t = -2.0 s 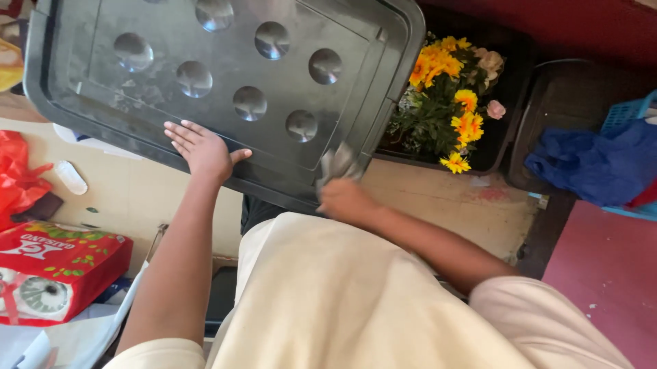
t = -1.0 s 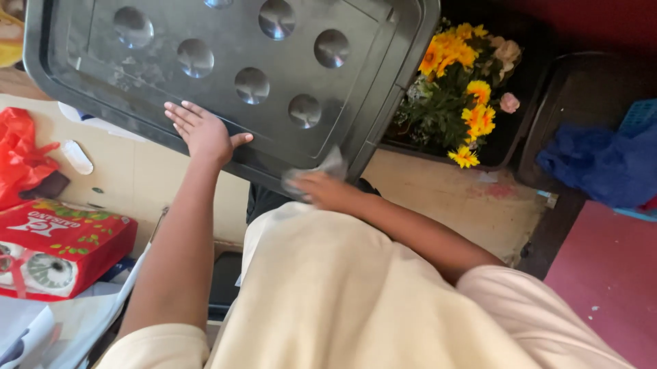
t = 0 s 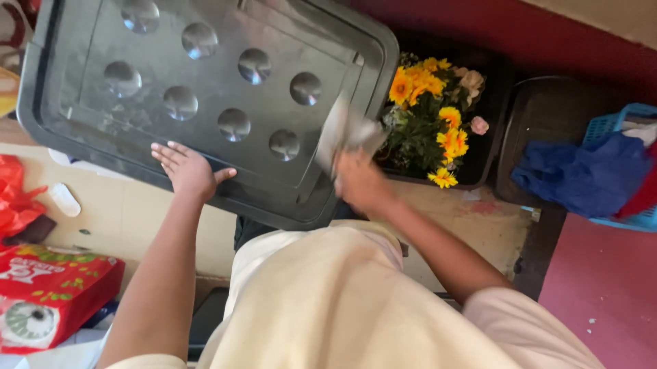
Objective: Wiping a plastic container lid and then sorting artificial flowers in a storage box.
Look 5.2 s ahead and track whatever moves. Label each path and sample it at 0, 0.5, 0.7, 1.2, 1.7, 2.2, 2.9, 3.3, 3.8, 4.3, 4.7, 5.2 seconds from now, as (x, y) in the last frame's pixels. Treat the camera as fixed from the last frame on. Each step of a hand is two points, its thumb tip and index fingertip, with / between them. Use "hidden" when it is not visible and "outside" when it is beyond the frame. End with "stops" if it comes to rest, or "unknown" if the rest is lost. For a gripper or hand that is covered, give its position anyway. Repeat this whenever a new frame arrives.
dark grey plastic container lid: (217, 84) (211, 80) (212, 79) (213, 80) (217, 81) (211, 78) (213, 69) (212, 74) (236, 66) (218, 77) (205, 75) (183, 67)
grey cleaning cloth: (347, 133) outside (373, 18) (326, 1) (376, 66) (486, 97) (372, 110) (330, 171) (247, 163) (29, 94) (133, 146) outside
left hand: (231, 170)/(168, 145) (231, 168)/(166, 144) (233, 168)/(168, 142) (234, 170)/(170, 140) (233, 170)/(168, 141) (228, 166)/(163, 136) (229, 163)/(165, 133) (181, 142)/(138, 129) (42, 127)/(74, 129) (43, 141)/(74, 136) (61, 138)/(79, 137) (55, 141)/(69, 141)
right hand: (338, 187)/(337, 157) (370, 37)/(386, 7) (360, 73)/(368, 44) (313, 37)/(315, 13) (356, 109)/(356, 102) (479, 91)/(499, 94) (330, 142)/(339, 123) (318, 206)/(318, 199) (228, 212)/(224, 185) (57, 174)/(15, 137) (150, 206)/(119, 178) (1, 127)/outside

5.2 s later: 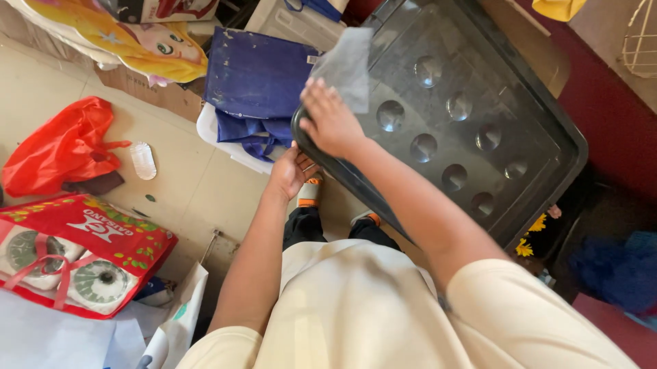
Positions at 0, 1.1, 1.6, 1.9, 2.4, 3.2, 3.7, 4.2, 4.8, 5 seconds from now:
dark grey plastic container lid: (456, 141) (462, 142) (465, 146) (465, 147) (467, 146) (466, 145) (468, 146) (467, 149) stops
grey cleaning cloth: (344, 72) (359, 154) (336, 122) (377, 157) (484, 212) (513, 190) (447, 152) (493, 168) (455, 143) (427, 153)
left hand: (294, 141)/(305, 145) (301, 123)/(287, 110) (310, 131)/(295, 109) (311, 132)/(296, 110) (319, 131)/(302, 117) (324, 141)/(319, 103) (345, 161)/(320, 105) stops
right hand: (303, 130)/(302, 99) (368, 181)/(362, 166) (342, 156)/(337, 140) (378, 181)/(372, 169) (456, 226)/(464, 212) (468, 212)/(487, 195) (429, 187)/(436, 168) (458, 199)/(472, 179) (436, 171)/(445, 146) (418, 186)/(423, 160)

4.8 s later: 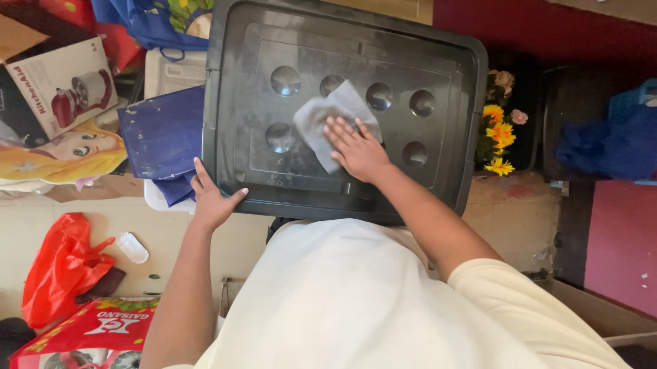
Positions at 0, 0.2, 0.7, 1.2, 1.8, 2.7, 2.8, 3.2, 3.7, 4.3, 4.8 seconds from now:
grey cleaning cloth: (334, 121) (311, 145) (355, 124) (392, 109) (361, 114) (325, 92) (337, 83) (296, 157) (347, 107) (319, 171) (296, 179)
right hand: (331, 155)/(327, 129) (320, 179)/(312, 153) (364, 151)/(363, 128) (396, 141)/(394, 119) (368, 144)/(360, 123) (328, 128)/(323, 103) (344, 115)/(334, 95) (314, 191)/(301, 167) (333, 153)/(341, 122) (327, 218)/(318, 185) (319, 214)/(304, 191)

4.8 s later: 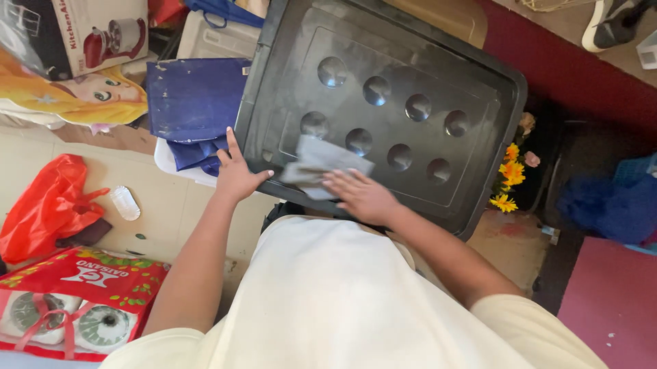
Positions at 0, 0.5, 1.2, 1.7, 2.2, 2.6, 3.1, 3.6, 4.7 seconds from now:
dark grey plastic container lid: (388, 124) (385, 122) (382, 127) (375, 118) (377, 123) (378, 126) (383, 132) stops
grey cleaning cloth: (322, 166) (344, 153) (418, 70) (477, 43) (498, 58) (430, 9) (498, 58) (374, 15) (423, 45)
right hand: (337, 205)/(327, 179) (337, 199)/(340, 171) (400, 106)/(413, 79) (428, 61)/(454, 44) (467, 86)/(495, 65) (396, 36)/(414, 18) (477, 74)/(500, 59) (363, 46)/(371, 31) (403, 77)/(409, 58)

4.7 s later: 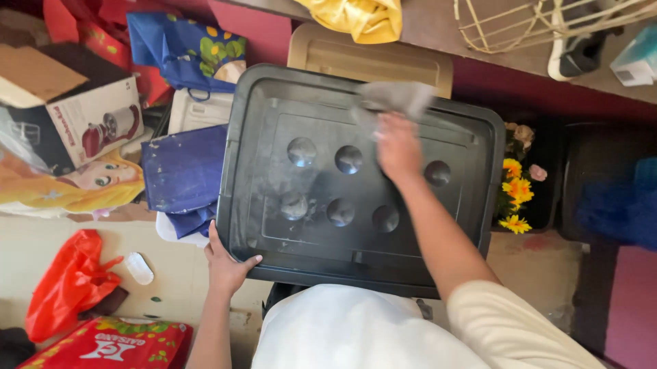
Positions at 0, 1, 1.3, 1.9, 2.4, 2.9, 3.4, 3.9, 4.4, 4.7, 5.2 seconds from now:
dark grey plastic container lid: (368, 189) (365, 191) (364, 196) (364, 201) (371, 203) (369, 192) stops
grey cleaning cloth: (392, 101) (337, 63) (391, 79) (239, 96) (238, 154) (247, 94) (384, 100) (259, 86) (399, 129) (346, 138) (409, 126)
right hand: (377, 135)/(381, 115) (336, 90)/(340, 68) (377, 90)/(381, 86) (250, 104)/(252, 101) (265, 171)/(250, 163) (261, 121)/(260, 99) (387, 120)/(391, 117) (255, 116)/(261, 108) (401, 151)/(407, 140) (323, 161)/(342, 141) (394, 145)/(409, 126)

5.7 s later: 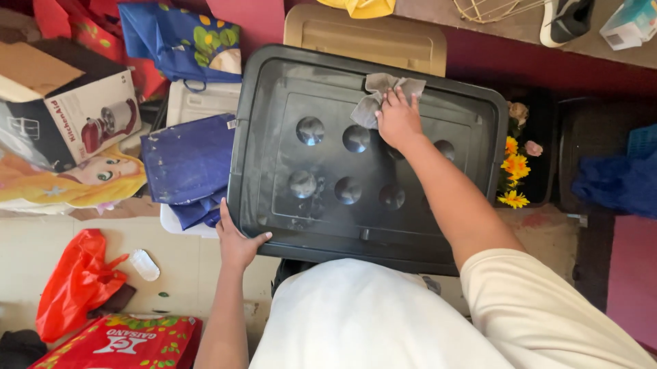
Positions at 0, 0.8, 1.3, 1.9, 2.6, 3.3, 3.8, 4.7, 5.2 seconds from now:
dark grey plastic container lid: (375, 168) (373, 166) (375, 166) (373, 167) (371, 173) (366, 173) (365, 175) (361, 179) (367, 178)
grey cleaning cloth: (385, 96) (365, 208) (373, 219) (370, 226) (365, 96) (257, 192) (259, 201) (295, 111) (291, 212)
left hand: (271, 235)/(222, 198) (269, 238)/(218, 203) (269, 238)/(218, 203) (269, 238)/(218, 203) (271, 248)/(219, 213) stops
right hand: (378, 115)/(385, 97) (365, 230)/(357, 210) (364, 245)/(363, 226) (366, 250)/(359, 235) (348, 113)/(368, 92) (274, 194)/(264, 192) (256, 216)/(252, 214) (300, 139)/(295, 114) (316, 224)/(300, 202)

